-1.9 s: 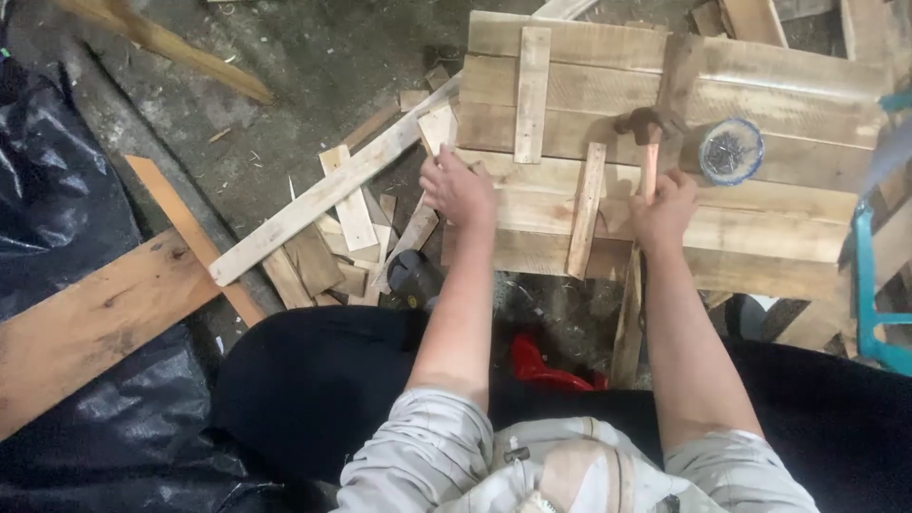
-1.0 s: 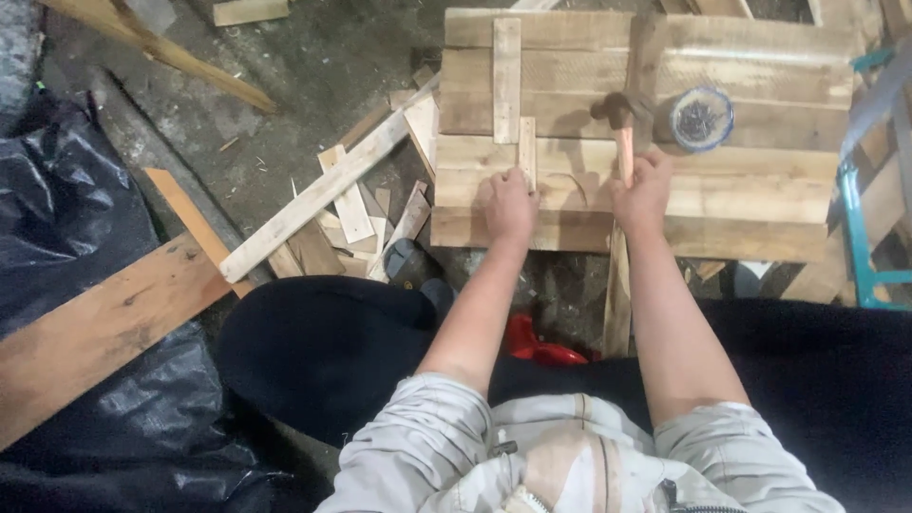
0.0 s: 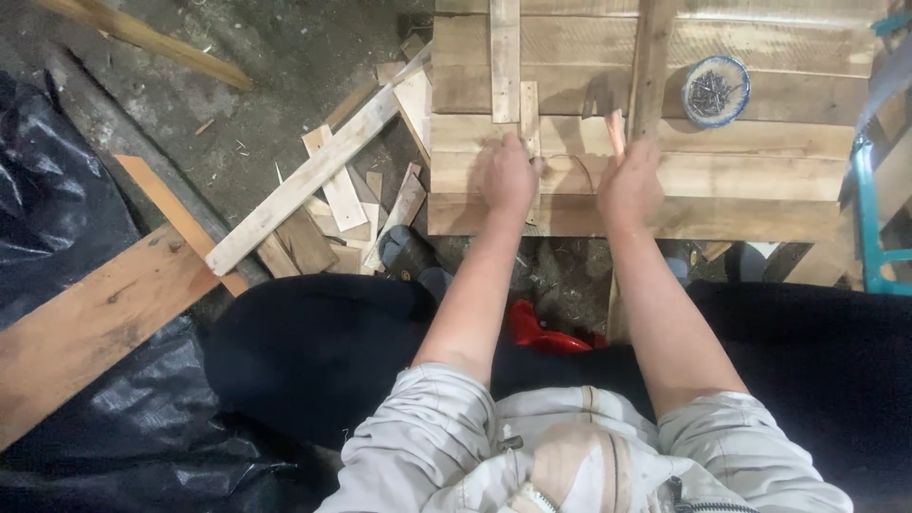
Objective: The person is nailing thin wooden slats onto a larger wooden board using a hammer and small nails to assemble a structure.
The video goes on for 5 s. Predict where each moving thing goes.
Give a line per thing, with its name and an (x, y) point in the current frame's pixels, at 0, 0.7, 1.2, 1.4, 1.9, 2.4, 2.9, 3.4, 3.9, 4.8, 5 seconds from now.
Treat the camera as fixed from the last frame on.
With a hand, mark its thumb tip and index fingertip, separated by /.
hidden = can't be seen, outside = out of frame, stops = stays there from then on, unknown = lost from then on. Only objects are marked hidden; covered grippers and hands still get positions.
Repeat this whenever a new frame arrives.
claw hammer: (620, 152) (610, 187) stops
short narrow wooden slat: (532, 150) (521, 163) stops
left hand: (540, 160)/(520, 153) (530, 175)/(518, 155) (528, 177)/(516, 160) (531, 179)/(518, 163) (530, 177)/(517, 157) (520, 173)/(516, 157) stops
right hand: (615, 161)/(627, 156) (673, 142)/(690, 132) (689, 141)/(693, 135) (694, 136)/(700, 135) (716, 130)/(725, 120) (714, 123)/(709, 113) (734, 115)/(730, 116) (737, 108)/(726, 124) (690, 131)/(693, 118) (728, 103)/(725, 102) (731, 104)/(723, 102)

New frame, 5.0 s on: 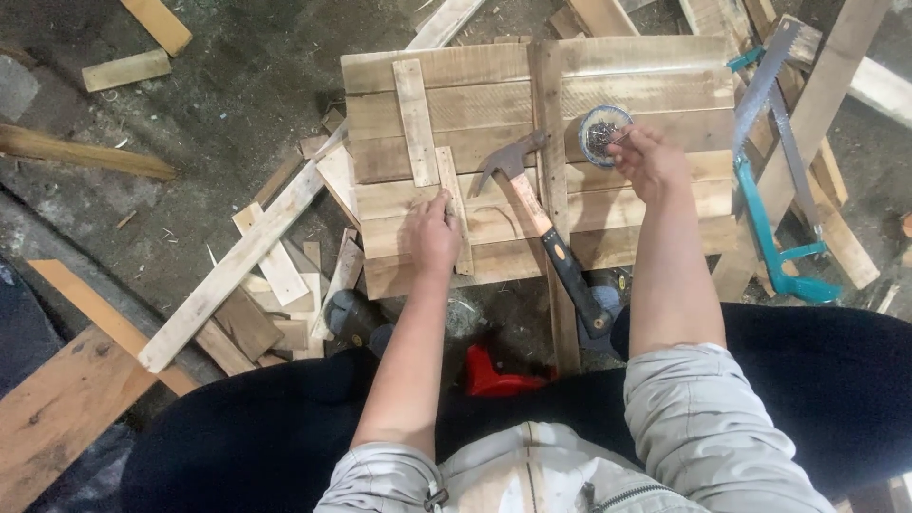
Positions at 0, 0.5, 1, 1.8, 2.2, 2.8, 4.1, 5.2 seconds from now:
claw hammer: (540, 222) (540, 222) (540, 222) (540, 222) (540, 222) (540, 222) (540, 222) (530, 182)
small metal nail: hidden hidden hidden (617, 128) (522, 131) (455, 162) (449, 158) (450, 153)
left hand: (451, 217)/(451, 196) (454, 217)/(453, 196) (455, 217)/(453, 195) (453, 214)/(450, 193) (462, 212)/(450, 193) (463, 212)/(453, 196) (456, 163)/(452, 156) (453, 155)/(453, 163)
right hand: (636, 130)/(629, 129) (626, 135)/(615, 132) (601, 145)/(603, 140) (636, 119)/(645, 116) (524, 131)/(526, 125) (457, 163)/(461, 158) (457, 162)/(456, 156) (524, 185)/(523, 171)

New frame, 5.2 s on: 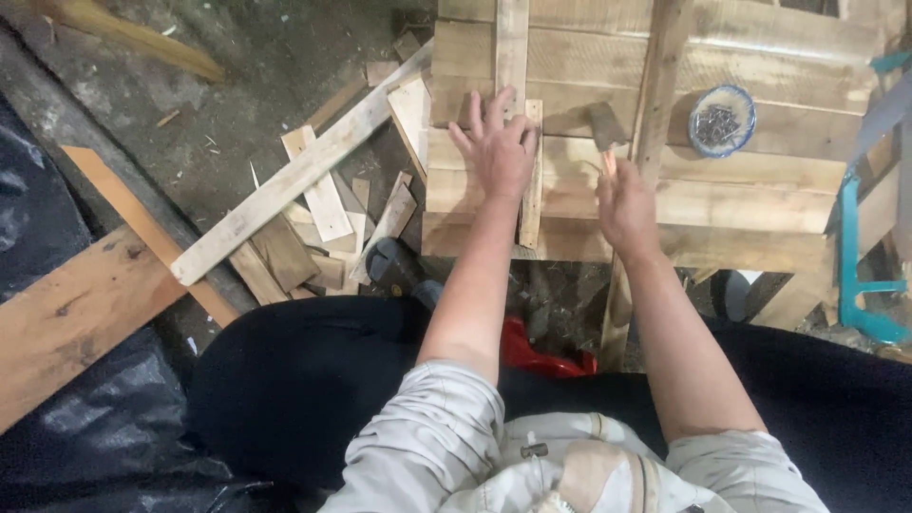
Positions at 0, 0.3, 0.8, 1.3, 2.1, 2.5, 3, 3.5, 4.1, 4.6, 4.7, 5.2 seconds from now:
claw hammer: (613, 178) (581, 166) (581, 167) (587, 177) (571, 189) (563, 187) (564, 182) (559, 189) (551, 190) stops
left hand: (536, 129)/(533, 138) (537, 135)/(531, 139) (533, 137)/(529, 140) (529, 164)/(517, 154) (530, 181)/(519, 163) (523, 181)/(521, 164) (520, 182)/(521, 160) (530, 186)/(520, 164) (532, 186)/(519, 156) stops
right hand: (606, 180)/(608, 164) (579, 176)/(583, 169) (576, 178)/(587, 172) (583, 178)/(586, 178) (566, 191)/(571, 193) (559, 186)/(565, 183) (561, 177)/(566, 176) (563, 191)/(567, 203) (557, 190)/(563, 198) (559, 192)/(562, 198) (557, 190)/(559, 200) (552, 186)/(559, 193)

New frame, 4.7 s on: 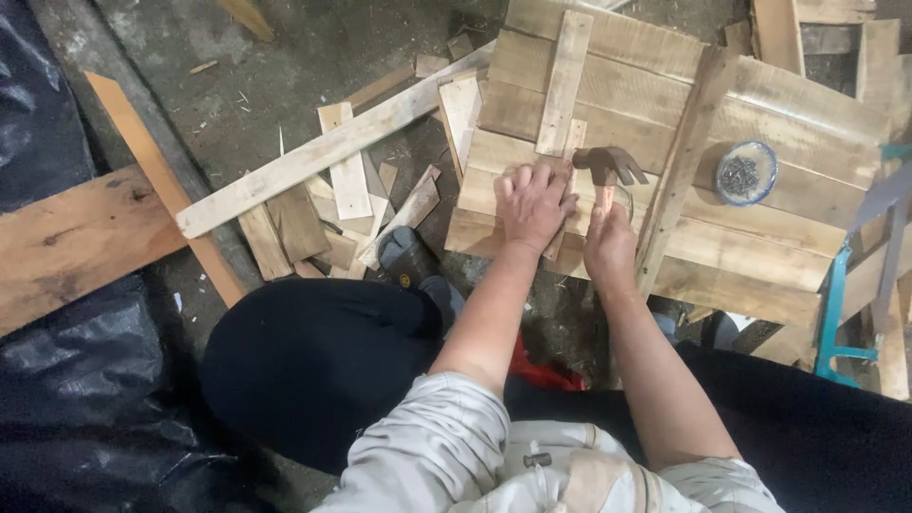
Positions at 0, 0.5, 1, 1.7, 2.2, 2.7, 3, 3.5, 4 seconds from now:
right hand: (600, 206)/(598, 216) (595, 202)/(598, 210) (615, 209)/(614, 214) (611, 206)/(617, 215) (592, 206)/(598, 215) stops

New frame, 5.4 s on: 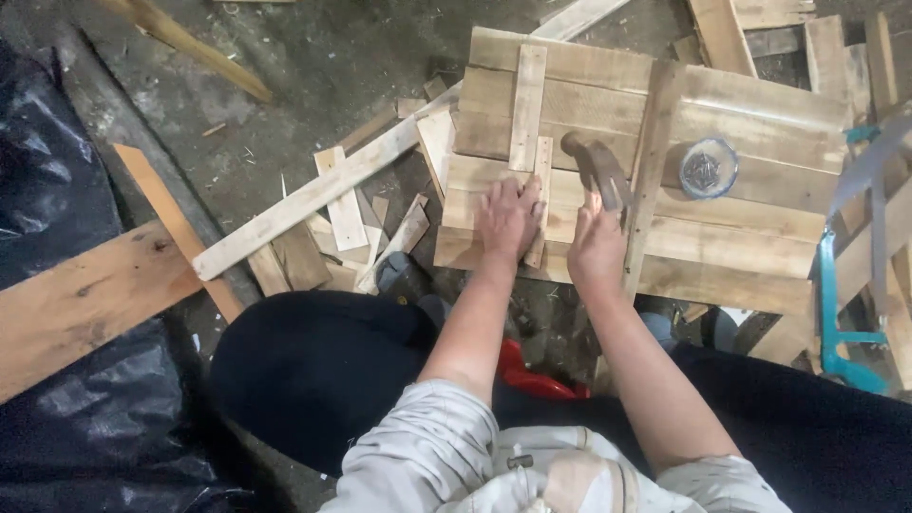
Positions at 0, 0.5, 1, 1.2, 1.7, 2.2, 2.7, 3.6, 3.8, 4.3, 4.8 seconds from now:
claw hammer: (597, 207) (576, 200) (570, 198) (593, 202) (612, 239) stops
right hand: (581, 206)/(584, 212) (564, 207)/(576, 215) (561, 202)/(572, 212) (583, 205)/(595, 202) (617, 191)/(634, 189) (684, 196)/(692, 173) (706, 181)/(706, 178) (716, 189)/(721, 177) (697, 188)/(710, 175) (719, 179)/(719, 176) (732, 175)/(730, 173)

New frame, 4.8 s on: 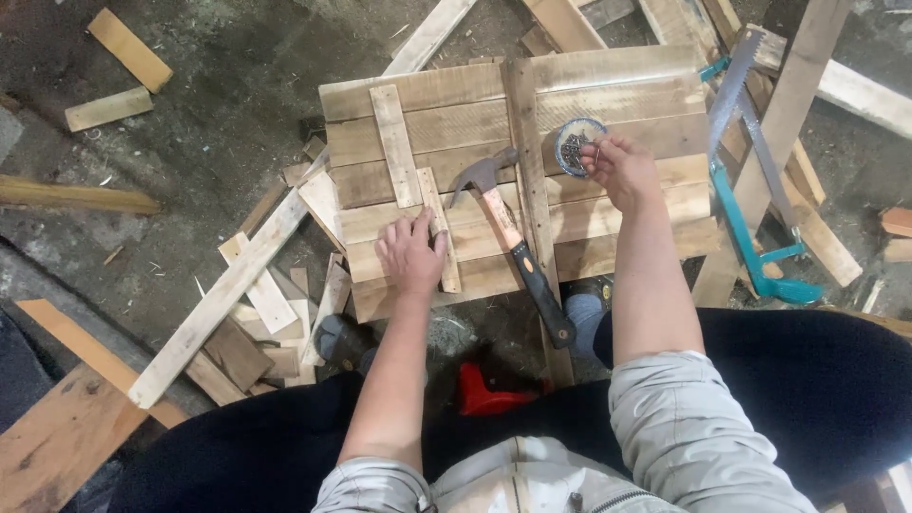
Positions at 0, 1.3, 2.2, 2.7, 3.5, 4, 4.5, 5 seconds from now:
short narrow wooden slat: (440, 229) (445, 226) (438, 228) (437, 229) (438, 228) (410, 245) stops
small metal nail: hidden hidden hidden (590, 139) (590, 141) (502, 166) (453, 204) (460, 223)
left hand: (445, 233)/(430, 213) (449, 232)/(433, 210) (445, 233)/(429, 211) (446, 232)/(430, 210) (446, 233)/(430, 211) (446, 200)/(441, 192) (434, 198)/(453, 195) (463, 233)/(451, 221)
right hand: (605, 140)/(602, 138) (575, 165)/(587, 140) (571, 158)/(570, 143) (592, 138)/(593, 136) (600, 136)/(602, 136) (504, 166)/(505, 162) (466, 224)/(459, 210) (468, 211)/(475, 200)

